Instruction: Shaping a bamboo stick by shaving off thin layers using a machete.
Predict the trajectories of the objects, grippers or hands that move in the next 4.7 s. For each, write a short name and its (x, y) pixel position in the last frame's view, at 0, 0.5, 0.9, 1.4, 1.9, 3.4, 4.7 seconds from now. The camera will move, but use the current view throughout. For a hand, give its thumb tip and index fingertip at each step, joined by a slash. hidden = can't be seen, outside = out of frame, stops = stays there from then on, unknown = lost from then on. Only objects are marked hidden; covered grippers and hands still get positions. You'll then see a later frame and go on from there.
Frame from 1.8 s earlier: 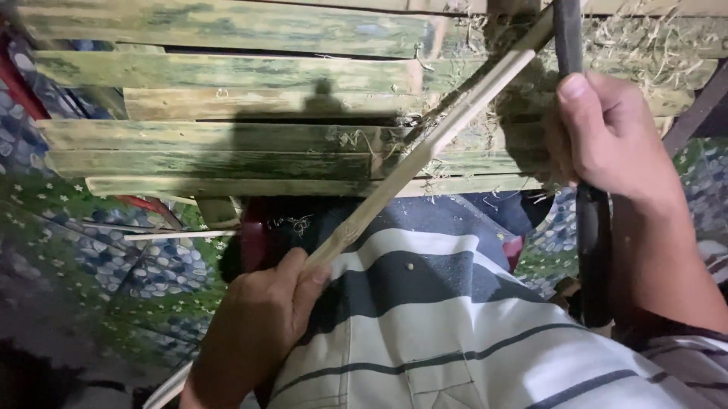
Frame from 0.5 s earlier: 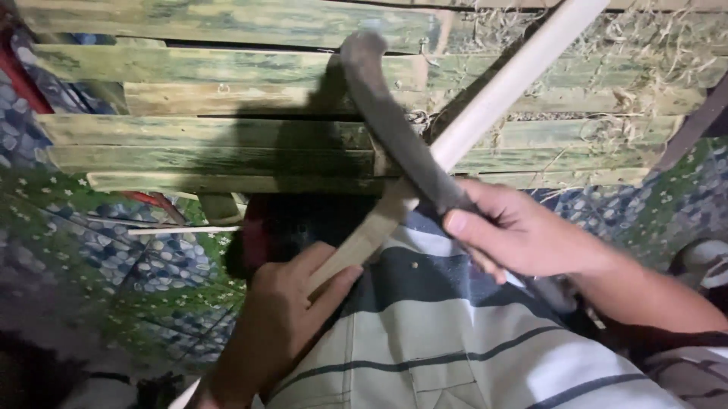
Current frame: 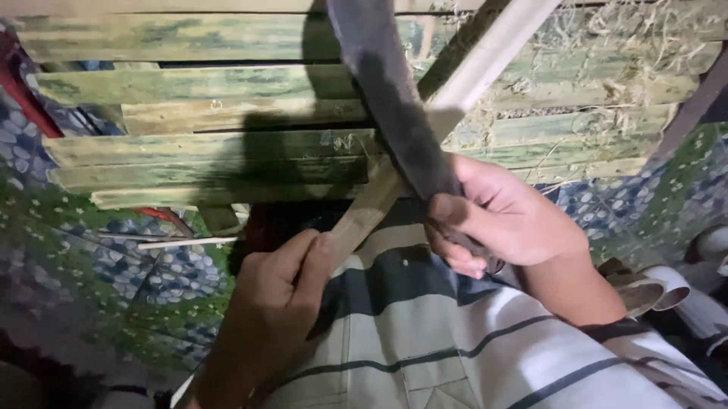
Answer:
pale bamboo stick: (444, 114) (425, 123) (438, 103) (410, 134) (420, 146) (418, 150) (465, 124)
dark curved machete: (400, 125) (352, 121) (391, 105) (471, 81) (476, 89) (469, 111) (414, 112)
left hand: (326, 248)/(333, 269) (338, 220)/(347, 238) (332, 218)/(334, 240) (338, 210)/(338, 237) (340, 225)/(335, 253) (328, 232)/(325, 254) (320, 161)/(296, 222)
right hand: (439, 207)/(438, 214) (423, 209)/(418, 220) (442, 188)/(459, 219) (484, 139)/(465, 158) (487, 149)/(475, 164) (515, 166)/(510, 207) (456, 178)/(434, 187)

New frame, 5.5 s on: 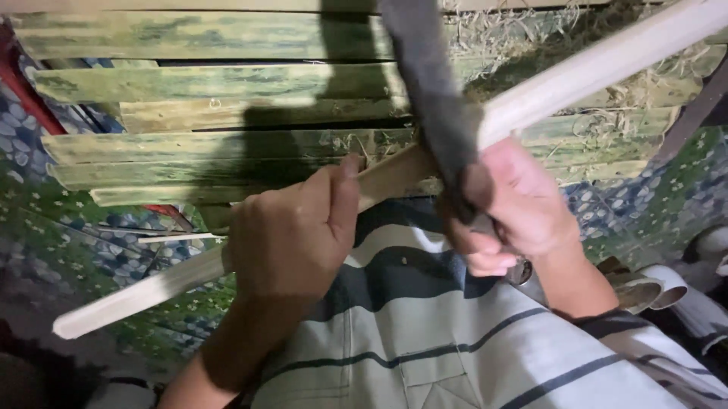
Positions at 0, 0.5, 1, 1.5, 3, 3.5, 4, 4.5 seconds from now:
pale bamboo stick: (405, 169) (396, 181) (390, 180) (395, 183) (399, 180) (400, 184) (398, 179) (387, 181)
dark curved machete: (438, 114) (428, 115) (421, 121) (441, 112) (438, 110) (462, 107) (460, 103) (418, 116)
left hand: (348, 165)/(334, 182) (341, 183)/(333, 220) (340, 179)/(332, 208) (334, 189)/(332, 223) (329, 197)/(329, 234) (326, 207)/(330, 221) (323, 201)/(325, 229) (314, 209)/(320, 222)
right hand: (472, 180)/(485, 232) (456, 178)/(469, 219) (453, 187)/(448, 208) (468, 176)/(447, 196) (466, 172)/(482, 221) (477, 165)/(449, 168) (473, 160)/(439, 142) (448, 182)/(447, 197)

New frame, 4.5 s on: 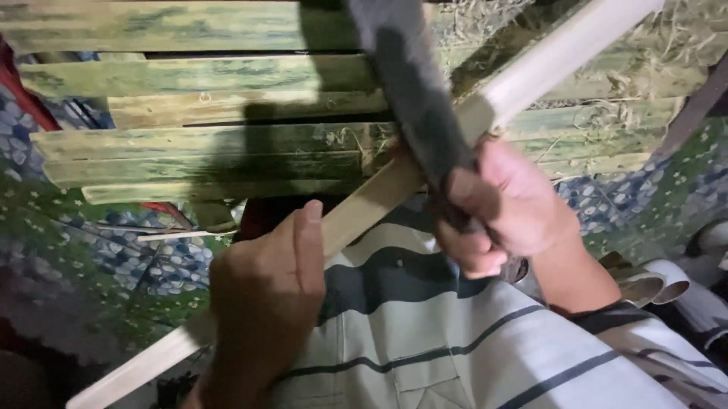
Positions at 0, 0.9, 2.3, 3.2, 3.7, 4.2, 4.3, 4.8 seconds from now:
pale bamboo stick: (391, 186) (392, 189) (394, 189) (388, 172) (371, 191) (383, 191) (384, 193) (389, 187)
dark curved machete: (425, 119) (449, 112) (472, 105) (522, 67) (419, 114) (456, 115) (486, 104) (527, 81)
left hand: (315, 215)/(322, 228) (306, 227)/(313, 238) (304, 232)/(312, 247) (286, 234)/(299, 256) (288, 231)/(295, 240) (282, 238)/(290, 253) (287, 239)/(295, 259) (285, 239)/(292, 250)
right hand: (457, 190)/(455, 206) (473, 175)/(433, 163) (490, 162)/(445, 142) (527, 135)/(486, 118) (457, 173)/(394, 130) (483, 169)/(455, 159) (503, 150)/(454, 130) (534, 136)/(499, 118)

